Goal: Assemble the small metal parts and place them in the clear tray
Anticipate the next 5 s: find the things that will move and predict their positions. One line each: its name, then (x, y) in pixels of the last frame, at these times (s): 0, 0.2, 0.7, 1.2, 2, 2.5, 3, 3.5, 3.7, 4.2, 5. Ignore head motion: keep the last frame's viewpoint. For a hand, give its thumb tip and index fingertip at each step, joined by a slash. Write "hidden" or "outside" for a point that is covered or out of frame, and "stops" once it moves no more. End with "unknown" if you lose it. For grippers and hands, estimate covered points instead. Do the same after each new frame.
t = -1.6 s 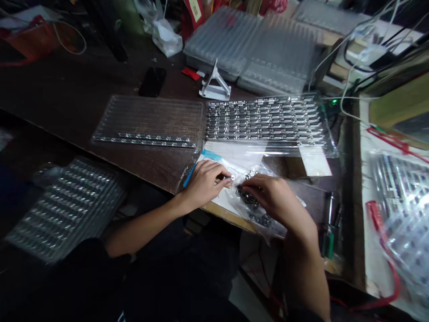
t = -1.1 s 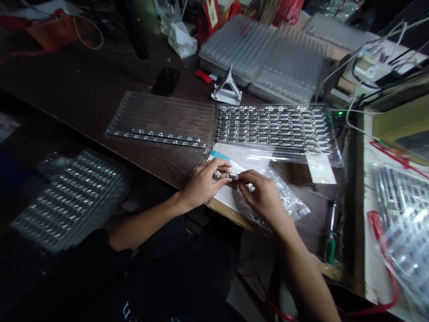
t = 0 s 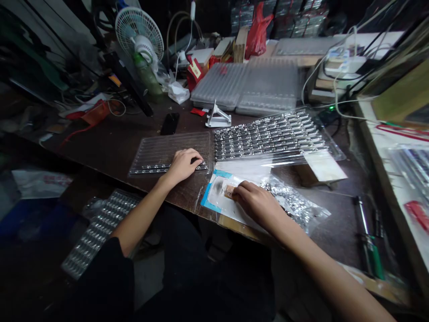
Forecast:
small chrome metal part: hidden hidden hidden (291, 151) (232, 194) (221, 191) (235, 189) (240, 193) (241, 194) (233, 191) (200, 162)
left hand: (202, 159)/(203, 161) (198, 160)/(201, 161) (277, 154)/(281, 153) (291, 155)/(294, 154) (233, 193)/(234, 193) (223, 191)/(225, 190) (238, 190)/(237, 189) (243, 195)/(242, 193) (242, 195)/(240, 194) (234, 191)/(231, 186) (203, 161)/(205, 161)
right hand: (238, 195)/(236, 197) (237, 196)/(232, 196) (258, 206)/(255, 207) (261, 193)/(252, 193) (248, 193)/(241, 193) (236, 196)/(232, 196) (264, 197)/(262, 197) (263, 200)/(262, 201) (261, 193)/(254, 192) (244, 193)/(238, 194) (246, 192)/(236, 185)

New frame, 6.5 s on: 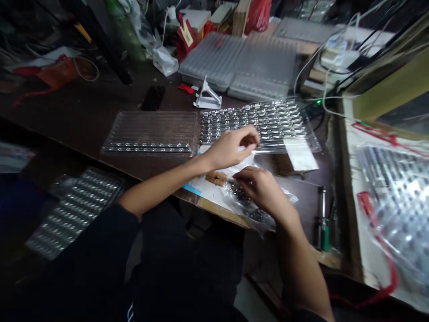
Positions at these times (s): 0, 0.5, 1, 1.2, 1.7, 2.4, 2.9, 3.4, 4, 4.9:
small chrome metal part: (251, 143) (213, 176) (204, 170) (203, 173) (221, 177) (211, 173) (183, 158) (181, 143) (184, 144) hidden
left hand: (254, 146)/(259, 145) (214, 175)/(216, 174) (205, 169)/(207, 169) (203, 176)/(205, 172) (223, 178)/(223, 177) (213, 173)/(211, 166) (183, 156)/(186, 155) (179, 142)/(183, 141) (185, 142)/(187, 144) (209, 167)/(212, 166)
right hand: (239, 179)/(230, 180) (233, 177)/(224, 176) (218, 179)/(213, 178) (220, 180)/(211, 178) (232, 183)/(231, 185) (230, 175)/(225, 176) (218, 178)/(215, 179) (225, 174)/(218, 167) (236, 183)/(233, 182) (242, 190)/(239, 193)

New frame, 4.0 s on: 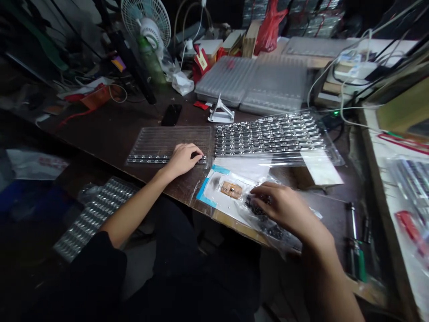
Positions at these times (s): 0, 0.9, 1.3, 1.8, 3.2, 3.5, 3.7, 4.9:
small chrome metal part: hidden (223, 180) (229, 189) (228, 189) (237, 190) (236, 190) (230, 186) (198, 152)
left hand: (201, 155)/(202, 157) (225, 180)/(228, 179) (230, 188)/(231, 188) (229, 187)/(231, 188) (238, 192)/(236, 191) (238, 190)/(236, 191) (230, 186)/(229, 182) (200, 150)/(204, 150)
right hand: (253, 197)/(250, 195) (259, 205)/(255, 207) (257, 198)/(254, 200) (248, 191)/(241, 188) (253, 196)/(248, 199) (259, 186)/(252, 186) (246, 188)/(238, 188) (256, 203)/(252, 201)

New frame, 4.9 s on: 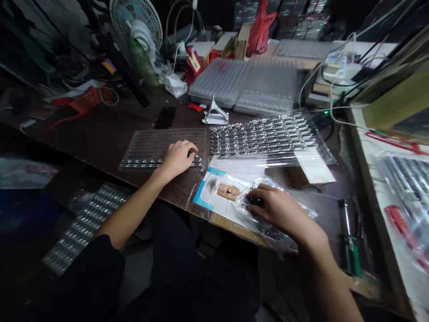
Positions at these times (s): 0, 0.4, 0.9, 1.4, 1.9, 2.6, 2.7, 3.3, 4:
small chrome metal part: hidden (219, 152) (225, 190) (225, 192) (221, 187) (233, 191) (233, 190) (213, 186) (189, 150)
left hand: (195, 152)/(198, 152) (223, 155)/(223, 155) (225, 191)/(226, 190) (224, 189)/(224, 189) (223, 188)/(223, 186) (234, 192)/(232, 192) (233, 192)/(232, 192) (214, 189)/(214, 179) (192, 152)/(195, 150)
right hand: (252, 203)/(248, 201) (250, 195)/(243, 198) (243, 192)/(232, 191) (235, 191)/(229, 190) (239, 195)/(237, 193) (254, 194)/(247, 194) (252, 188)/(244, 188) (232, 195)/(224, 194) (244, 188)/(237, 186)

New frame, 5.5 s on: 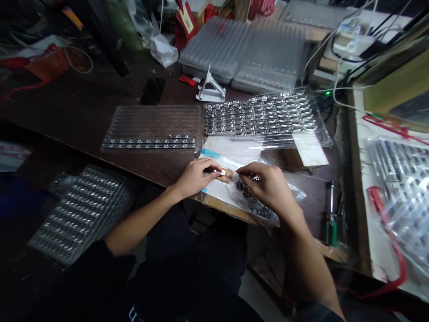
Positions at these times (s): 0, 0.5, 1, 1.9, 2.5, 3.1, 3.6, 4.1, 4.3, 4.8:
small chrome metal part: (220, 172) (216, 169) (216, 169) (225, 169) (190, 145) (188, 134) hidden hidden hidden hidden
small chrome metal part: hidden hidden hidden hidden hidden hidden (233, 131) (220, 167) (220, 173) (214, 166)
left hand: (220, 171)/(221, 171) (216, 168)/(218, 167) (220, 171)/(219, 169) (225, 172)/(223, 171) (193, 147)/(195, 144) (187, 132)/(189, 135) (237, 134)/(239, 131) (221, 166)/(223, 165) (220, 172)/(221, 172) (214, 167)/(215, 166)
right hand: (245, 176)/(235, 175) (230, 172)/(224, 173) (232, 178)/(230, 177) (242, 169)/(235, 169) (229, 177)/(217, 175) (247, 176)/(242, 177) (247, 187)/(242, 189) (244, 174)/(237, 176) (242, 172)/(234, 173) (230, 174)/(224, 173)

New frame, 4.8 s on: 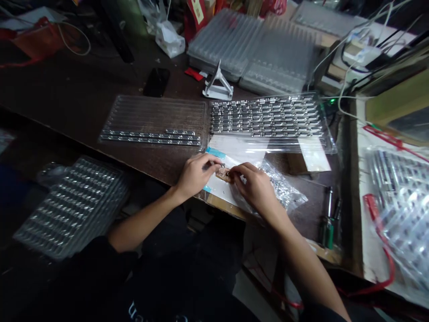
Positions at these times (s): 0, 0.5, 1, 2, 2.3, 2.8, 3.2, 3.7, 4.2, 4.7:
small chrome metal part: (219, 165) (224, 167) (233, 174) (203, 147) (196, 130) hidden hidden hidden hidden hidden
small chrome metal part: hidden hidden hidden hidden hidden hidden (251, 131) (228, 162) (226, 173) (218, 168)
left hand: (219, 166)/(221, 166) (225, 170)/(225, 169) (232, 176)/(232, 175) (202, 146)/(206, 144) (197, 129)/(200, 129) (191, 129)/(197, 128) (256, 135)/(256, 131) (227, 163)/(231, 161) (225, 173)/(228, 172) (218, 167)/(220, 167)
right hand: (235, 174)/(228, 173) (241, 181)/(239, 178) (250, 188)/(245, 189) (233, 178)/(220, 172) (242, 174)/(233, 169) (249, 185)/(244, 179) (249, 186)/(245, 190) (252, 183)/(249, 180) (246, 176)/(239, 175) (230, 175)/(223, 174)

